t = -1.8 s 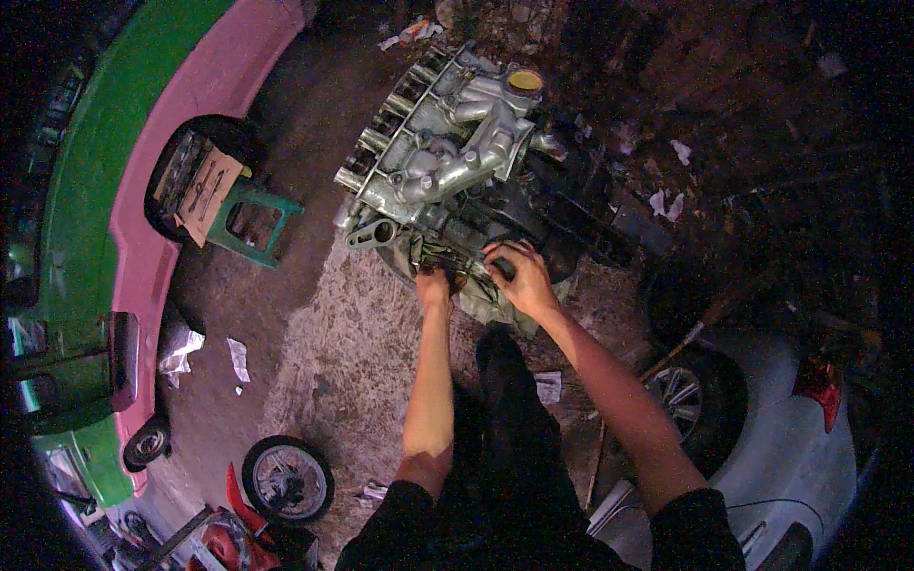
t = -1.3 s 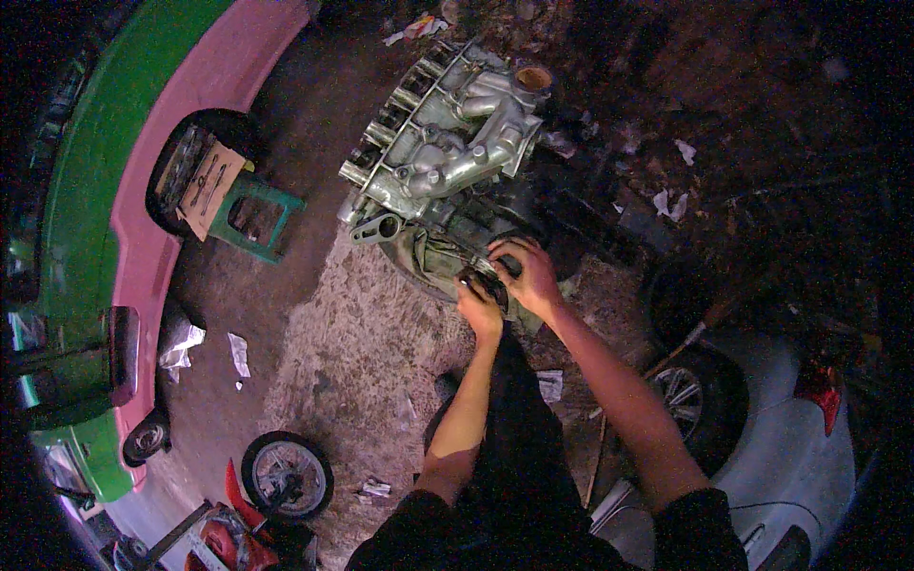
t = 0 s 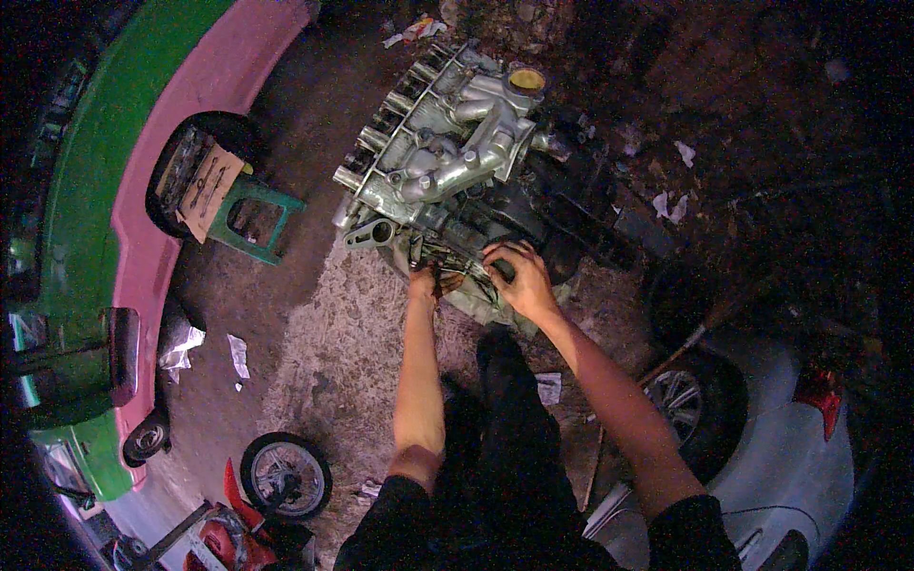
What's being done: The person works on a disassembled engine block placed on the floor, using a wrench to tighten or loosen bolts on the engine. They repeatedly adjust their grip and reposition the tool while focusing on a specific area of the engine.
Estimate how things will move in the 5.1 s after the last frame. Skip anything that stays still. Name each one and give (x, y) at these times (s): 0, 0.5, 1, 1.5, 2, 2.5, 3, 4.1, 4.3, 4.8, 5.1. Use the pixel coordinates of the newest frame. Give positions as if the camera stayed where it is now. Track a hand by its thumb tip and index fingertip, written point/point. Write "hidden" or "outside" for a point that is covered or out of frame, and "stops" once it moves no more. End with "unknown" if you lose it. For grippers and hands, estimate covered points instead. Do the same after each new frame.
metal wrench: (451, 260) (450, 259) (452, 259) (469, 288) (452, 270) (450, 261) (482, 290) (452, 270) (452, 268) (452, 262) (466, 276)
left hand: (429, 259)/(436, 257) (428, 258)/(433, 256) (431, 257)/(435, 254) (462, 295)/(455, 286) (427, 265)/(434, 270) (426, 254)/(430, 250) (482, 302)/(470, 283) (431, 261)/(431, 258) (438, 270)/(430, 257) (440, 256)/(433, 255) (462, 274)/(451, 268)

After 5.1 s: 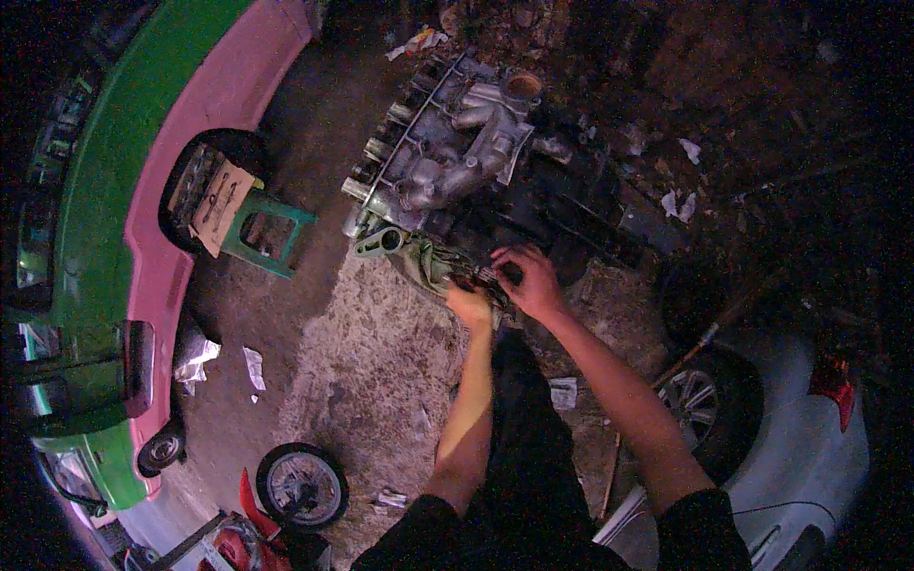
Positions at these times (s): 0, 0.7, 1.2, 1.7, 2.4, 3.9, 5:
metal wrench: (477, 283) (469, 286) (465, 282) (467, 272) (481, 292) (461, 273) (477, 286)
left hand: (473, 280)/(462, 275) (454, 287)/(444, 282) (451, 278)/(448, 274) (449, 269)/(447, 261) (476, 300)/(468, 301) (441, 266)/(434, 258) (471, 290)/(456, 279)

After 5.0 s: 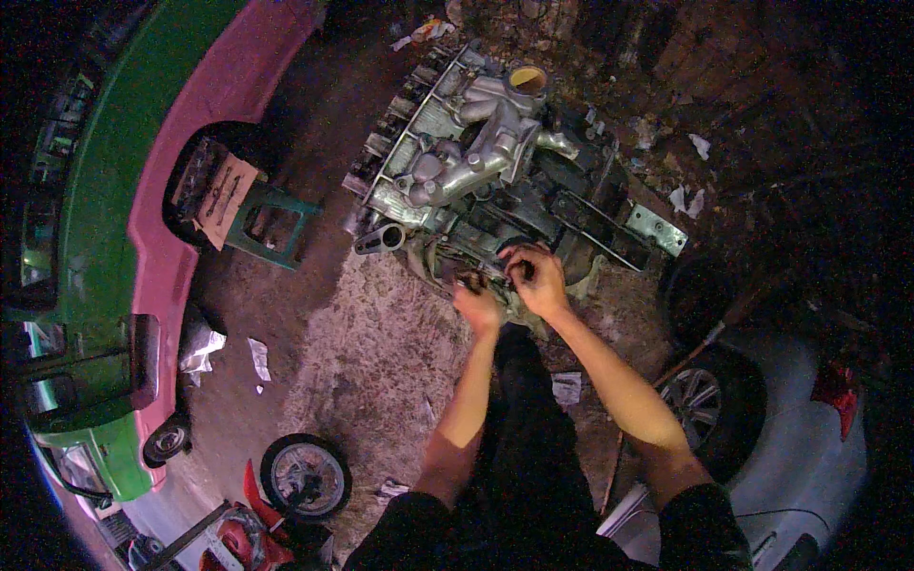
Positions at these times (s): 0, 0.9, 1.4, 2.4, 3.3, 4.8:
metal wrench: (481, 281) (468, 270) (468, 265) (475, 291) (467, 265) (469, 272)
left hand: (475, 285)/(460, 274) (451, 263)/(444, 260) (452, 257)/(447, 247) (464, 298)/(451, 292) (456, 258)/(449, 250) (450, 264)/(442, 259)

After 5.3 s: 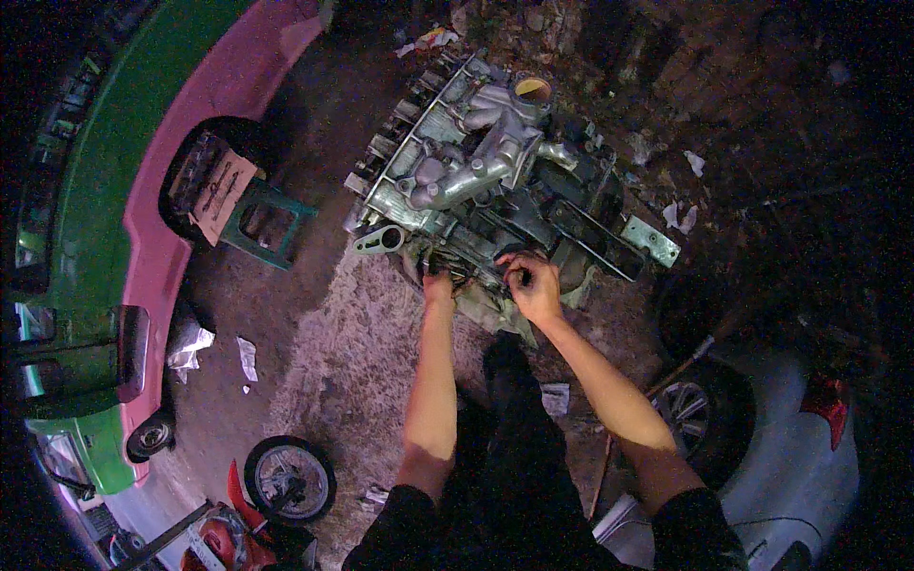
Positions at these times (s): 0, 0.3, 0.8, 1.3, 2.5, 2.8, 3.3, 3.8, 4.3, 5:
metal wrench: (466, 274) (481, 287) (475, 297) (464, 278) (485, 293) (483, 297) (467, 280) (467, 276) (469, 275) (490, 299)
left hand: (445, 264)/(437, 257) (477, 291)/(454, 282) (453, 304)/(447, 303) (448, 266)/(441, 261) (480, 296)/(464, 286) (480, 304)/(465, 296) (452, 273)/(441, 267) (438, 264)/(432, 258) (451, 269)/(442, 258) (489, 303)/(473, 297)

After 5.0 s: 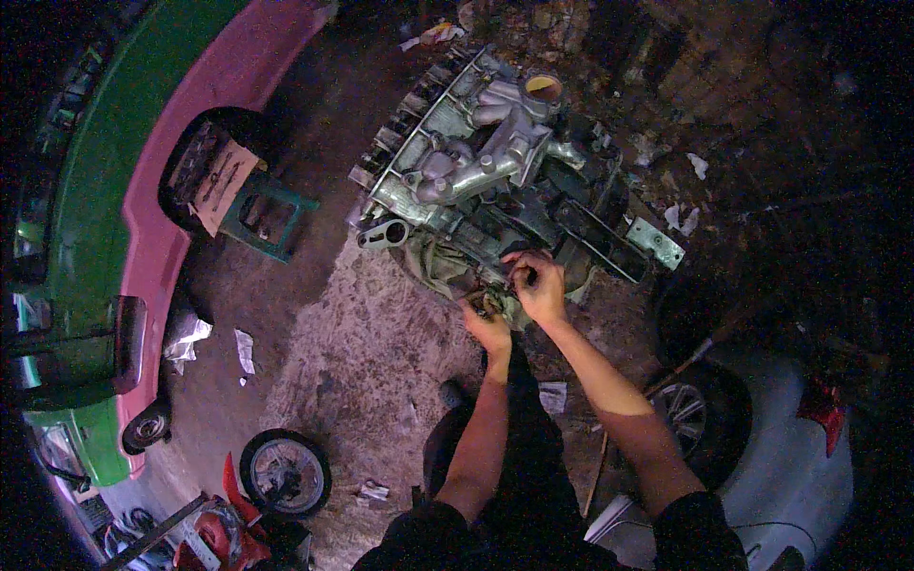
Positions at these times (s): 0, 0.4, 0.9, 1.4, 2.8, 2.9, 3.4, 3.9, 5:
metal wrench: (491, 295) (470, 285) (467, 275) (469, 277) (470, 280) (469, 279) (474, 281) (469, 298) (465, 279)
left hand: (490, 300)/(474, 293) (450, 287)/(438, 282) (441, 264)/(422, 260) (443, 269)/(433, 266) (455, 274)/(448, 265) (451, 273)/(446, 266) (461, 280)/(457, 272) (450, 319)/(434, 308) (428, 261)/(410, 249)

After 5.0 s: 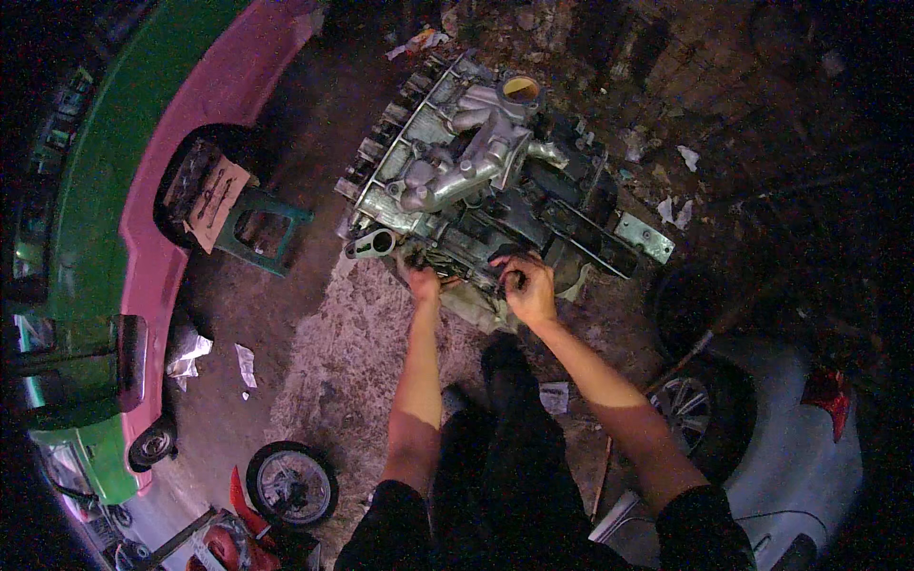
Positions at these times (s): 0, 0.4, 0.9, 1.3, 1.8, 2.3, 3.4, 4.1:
metal wrench: (458, 280) (461, 272) (460, 277) (462, 275) (460, 274) (464, 274) (454, 276) (489, 301)
left hand: (421, 264)/(403, 253) (433, 256)/(424, 251) (429, 262)/(417, 266) (425, 264)/(408, 260) (431, 255)/(415, 250) (434, 260)/(417, 254) (420, 260)/(409, 252) (487, 310)/(464, 295)

